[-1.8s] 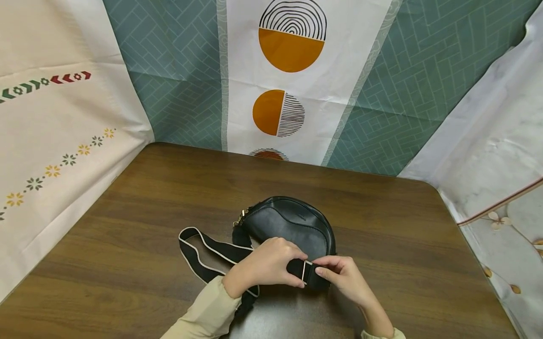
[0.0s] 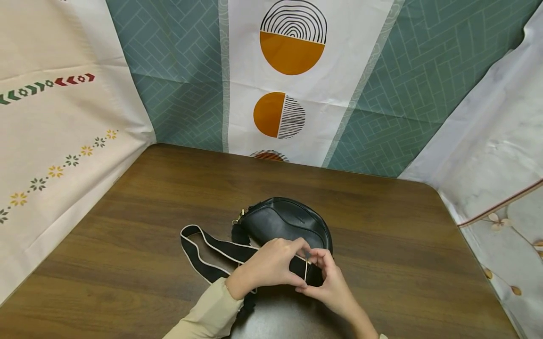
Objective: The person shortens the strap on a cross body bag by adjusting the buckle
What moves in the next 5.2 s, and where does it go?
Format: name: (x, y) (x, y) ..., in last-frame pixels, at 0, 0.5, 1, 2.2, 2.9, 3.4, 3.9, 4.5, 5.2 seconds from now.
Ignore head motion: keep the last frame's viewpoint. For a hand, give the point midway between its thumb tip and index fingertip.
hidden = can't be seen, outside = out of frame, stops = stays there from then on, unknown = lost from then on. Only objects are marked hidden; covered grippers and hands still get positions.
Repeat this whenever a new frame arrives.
left hand: (305, 271) (307, 272) (303, 269) (276, 259) (270, 256) (268, 255) (259, 251) (239, 246) (223, 246)
right hand: (300, 272) (298, 274) (299, 273) (301, 272) (308, 268) (305, 273) (312, 270) (316, 270) (328, 268)

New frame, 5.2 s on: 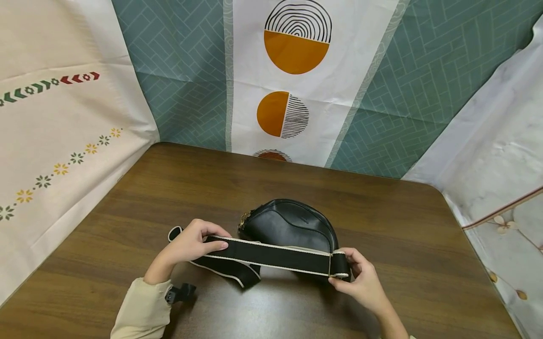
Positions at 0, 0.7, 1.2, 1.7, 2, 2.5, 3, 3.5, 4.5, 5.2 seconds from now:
left hand: (227, 245) (206, 247) (210, 256) (216, 258) (222, 255) (251, 253) (271, 254) (269, 253) stops
right hand: (331, 268) (339, 269) (340, 270) (340, 270) (337, 272) (343, 280) (342, 279) (352, 274) (371, 275) (360, 276)

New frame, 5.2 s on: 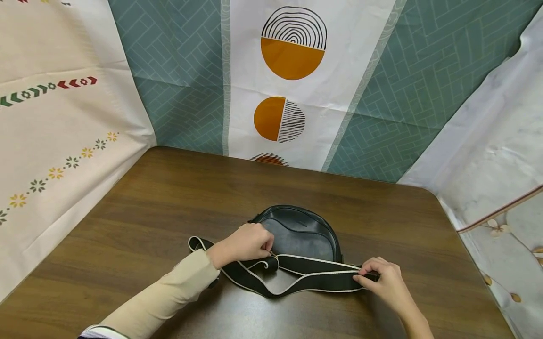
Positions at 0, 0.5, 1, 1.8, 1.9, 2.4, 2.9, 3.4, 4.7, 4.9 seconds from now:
left hand: (264, 254) (262, 266) (252, 273) (254, 266) (262, 263) (279, 267) (272, 261) (262, 261) (248, 271) (248, 272)
right hand: (357, 279) (357, 280) (357, 275) (361, 279) (357, 278) (343, 282) (352, 276) (361, 281) (375, 295) (373, 295)

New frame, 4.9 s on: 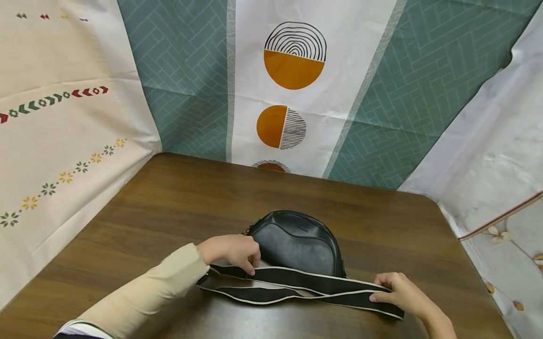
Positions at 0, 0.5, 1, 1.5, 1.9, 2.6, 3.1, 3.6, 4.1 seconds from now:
left hand: (249, 274) (242, 267) (228, 255) (223, 254) (220, 261) (225, 243) (240, 261) (227, 266) (205, 263)
right hand: (374, 299) (378, 296) (388, 301) (407, 314) (409, 302) (401, 272) (387, 284) (396, 295) (377, 306)

